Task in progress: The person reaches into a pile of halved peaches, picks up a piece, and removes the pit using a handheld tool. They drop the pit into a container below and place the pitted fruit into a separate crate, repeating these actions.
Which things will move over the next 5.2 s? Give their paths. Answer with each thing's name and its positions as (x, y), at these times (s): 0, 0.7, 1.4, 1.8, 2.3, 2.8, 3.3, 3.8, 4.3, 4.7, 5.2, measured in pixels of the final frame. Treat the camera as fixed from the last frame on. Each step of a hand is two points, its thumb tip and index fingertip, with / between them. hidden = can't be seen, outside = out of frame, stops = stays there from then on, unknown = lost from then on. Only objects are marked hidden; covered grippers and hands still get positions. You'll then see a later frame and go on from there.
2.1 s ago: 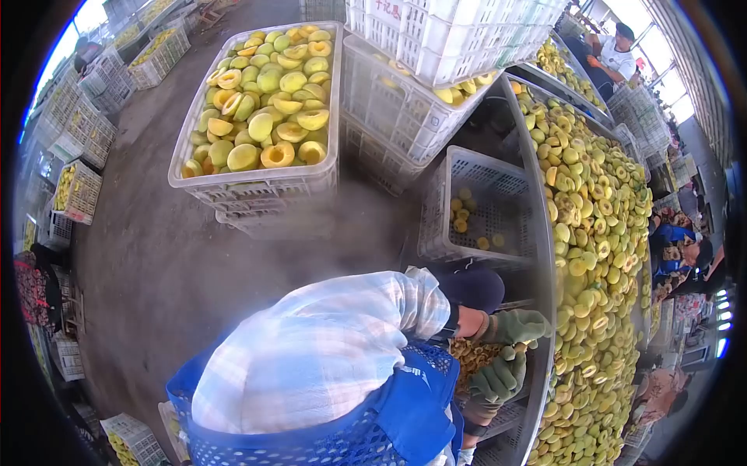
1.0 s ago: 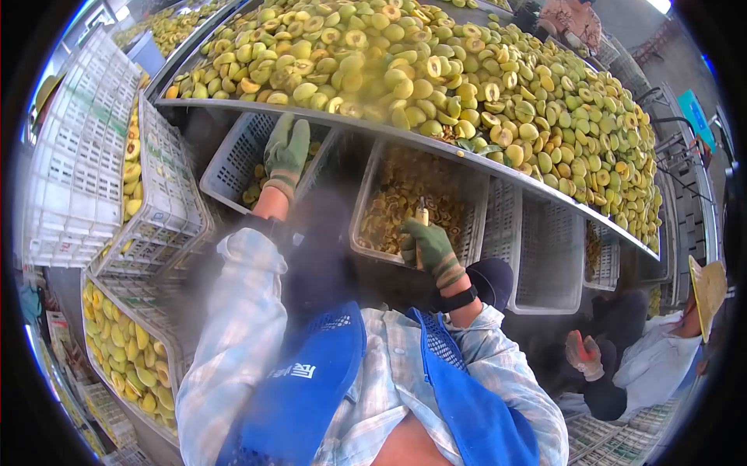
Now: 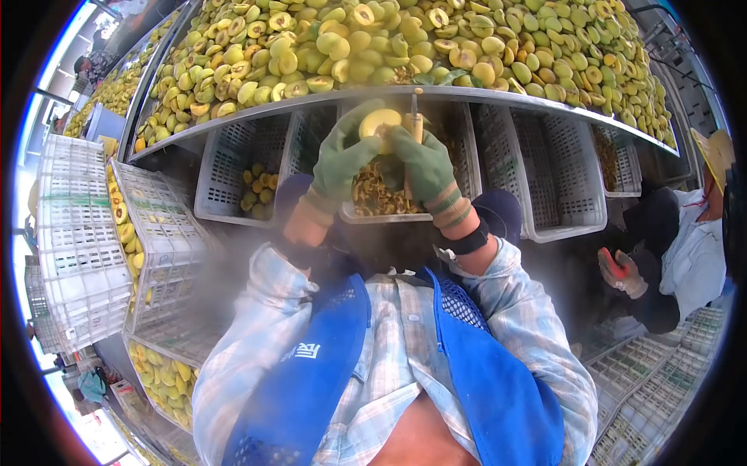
wooden-handled pitting tool: (414, 134) (393, 166) (374, 185) (371, 209) (357, 231) (362, 243) (348, 261) (345, 254) (355, 174) (387, 147) (400, 159)
yellow-green peach half: (379, 127) (375, 166) (338, 160) (344, 184) (343, 200) (336, 218) (334, 222) (338, 212) (347, 134) (312, 115) hidden
left hand: (369, 135)/(379, 107) (367, 162)/(383, 151) (310, 147)/(334, 123) (318, 170)/(340, 138) (317, 189)/(338, 161) (313, 192)/(356, 174) (312, 194)/(357, 186) (320, 188)/(345, 169) (328, 117)/(340, 101) (286, 98)/(305, 90) (332, 51)/(316, 49)
right hand: (393, 131)/(385, 138) (380, 174)/(385, 169) (358, 200)/(365, 199) (349, 223)/(352, 226) (337, 245)/(347, 249) (345, 264)/(350, 267) (336, 277)/(337, 286) (345, 244)/(329, 280) (354, 151)/(329, 173) (384, 127)/(352, 137) (392, 148)/(372, 157)

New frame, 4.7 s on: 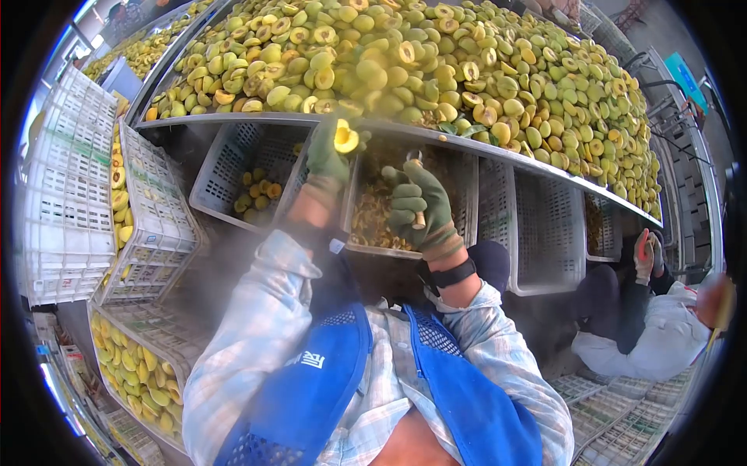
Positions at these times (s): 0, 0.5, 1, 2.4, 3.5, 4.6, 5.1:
wooden-handled pitting tool: (416, 186) (419, 198) (446, 160) (390, 250) (387, 257) (398, 224) (417, 206)
yellow-green peach half: hidden (372, 72) (403, 123) (368, 225) (368, 233) (388, 180) hidden
left hand: (327, 115)/(344, 112) (374, 81)/(357, 73) (395, 118)/(405, 104) (373, 188)/(401, 203) (367, 201)/(393, 205) (370, 158)/(389, 151) (312, 116)/(298, 107)
right hand: (415, 167)/(386, 169) (413, 186)/(394, 192) (439, 152)/(416, 161) (371, 265)/(373, 276) (373, 273)/(369, 290) (399, 204)/(380, 224) (412, 187)/(390, 199)

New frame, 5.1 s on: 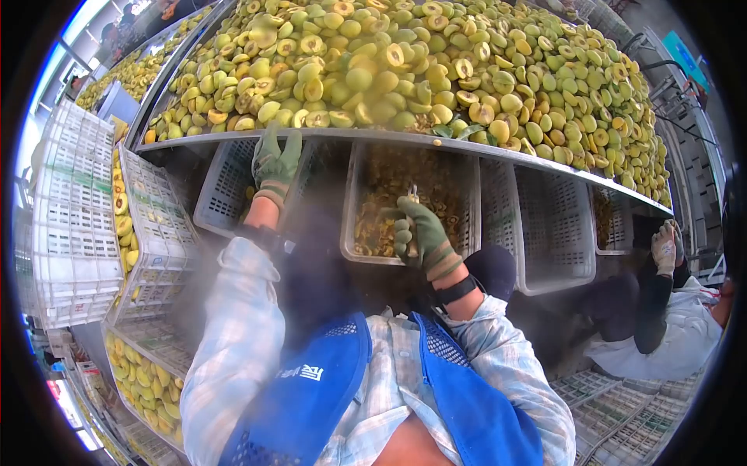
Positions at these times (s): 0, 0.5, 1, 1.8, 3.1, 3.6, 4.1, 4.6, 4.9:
wooden-handled pitting tool: (412, 217) (391, 290) hidden hidden (403, 184) (402, 194) (402, 199) (401, 208) (404, 210)
yellow-green peach half: hidden hidden hidden hidden (386, 154) (393, 166) (396, 167) (396, 175) (396, 178)
left hand: (301, 132)/(287, 123) (394, 128)/(388, 123) (380, 132)/(382, 126) (311, 81)/(311, 56) (369, 126)/(397, 126) (382, 145)/(404, 133) (382, 150)/(405, 132) (385, 160)/(407, 144) (390, 167)/(410, 149)
right hand: (406, 198)/(385, 212) (381, 256)/(387, 262) (415, 259)/(420, 266) (393, 264)/(398, 267) (387, 187)/(384, 197) (384, 197)/(371, 205) (386, 195)/(372, 207) (382, 207)/(372, 222) (385, 210)/(371, 229)

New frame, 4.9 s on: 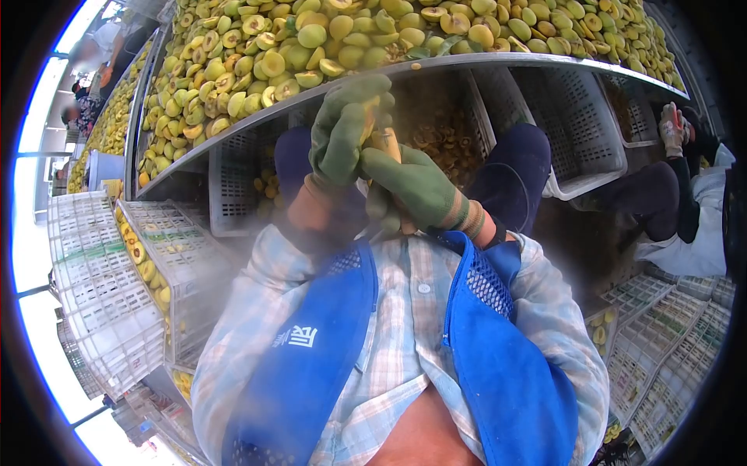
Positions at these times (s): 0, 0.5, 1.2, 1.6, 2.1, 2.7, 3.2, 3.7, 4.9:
wooden-handled pitting tool: (390, 149) (385, 150) (390, 157) (394, 164) (399, 163) (401, 166) (391, 154) (396, 153) (404, 136)
yellow-green peach half: (368, 118) (364, 121) (373, 131) (381, 139) (386, 141) (391, 138) (381, 132) (385, 130) hidden
left hand: (354, 108)/(374, 81) (342, 105)/(372, 78) (359, 110)/(386, 96) (382, 115)/(404, 115) (389, 113)/(413, 116) (393, 113)/(411, 112) (372, 96)/(402, 98) (376, 99)/(403, 101) (260, 95)/(255, 91)
right hand: (366, 157)/(362, 182) (366, 160)/(364, 176) (370, 171)/(375, 176) (377, 188)/(387, 176) (385, 180)/(388, 182) (385, 171)/(376, 197) (375, 165)/(377, 182) (381, 163)/(374, 184) (391, 118)/(372, 133)

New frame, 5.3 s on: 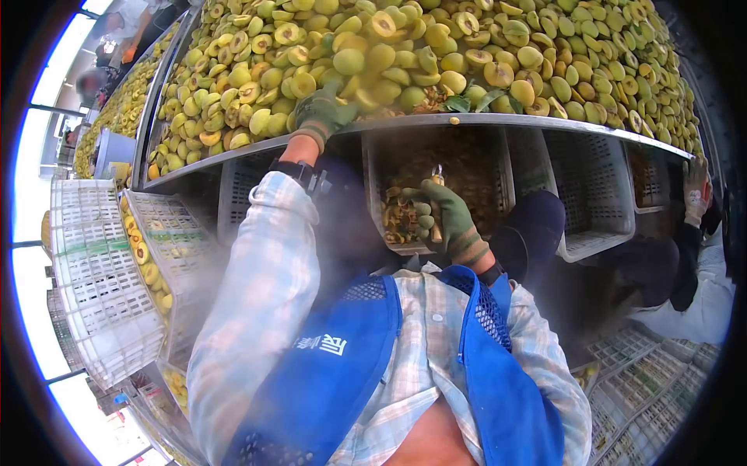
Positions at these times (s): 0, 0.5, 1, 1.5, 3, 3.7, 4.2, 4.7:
wooden-handled pitting tool: (437, 198) (423, 169) (434, 198) (420, 215) (423, 232) stops
yellow-green peach half: hidden (385, 153) (399, 170) (390, 190) (410, 215) (407, 215) (409, 218) (416, 205)
brown peach pit: hidden hidden (399, 170) (394, 186) hidden hidden hidden hidden
left hand: (357, 108)/(342, 87) (380, 156)/(384, 110) (369, 143)/(403, 125) (360, 158)/(407, 143) (411, 188)/(433, 183) (409, 187)/(429, 186) (423, 200)/(436, 197) (424, 183)/(435, 182)
right hand: (426, 181)/(404, 194) (404, 168)/(394, 175) (416, 200)/(395, 205) (397, 228)/(394, 232) (407, 255)/(405, 256) stops

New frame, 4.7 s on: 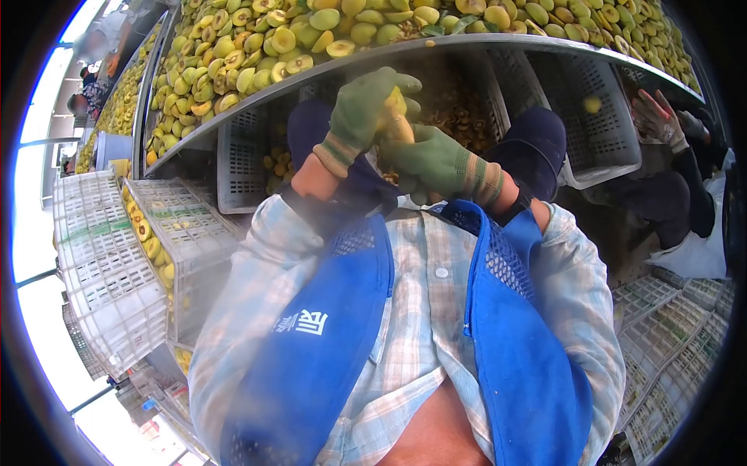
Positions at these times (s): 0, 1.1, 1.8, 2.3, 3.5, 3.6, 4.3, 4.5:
wooden-handled pitting tool: (402, 130) (410, 132) (400, 133) (390, 116) (396, 98) (391, 101) (401, 115) (400, 114)
yellow-green peach half: (393, 107) (390, 95) (390, 93) (382, 92) (382, 84) hidden hidden hidden
left hand: (395, 80)/(411, 87) (378, 66)/(409, 59) (391, 89)/(396, 71) (370, 69)/(399, 65) (381, 63)/(387, 50) (370, 63)/(377, 50) (308, 63)/(292, 54) (310, 65)/(300, 49)
right hand: (388, 152)/(389, 163) (398, 127)/(383, 156) (392, 116)/(366, 136) (381, 123)/(372, 143) (381, 104)/(376, 115) (379, 106)/(374, 117) (386, 115)/(379, 126) (385, 117)/(378, 124)

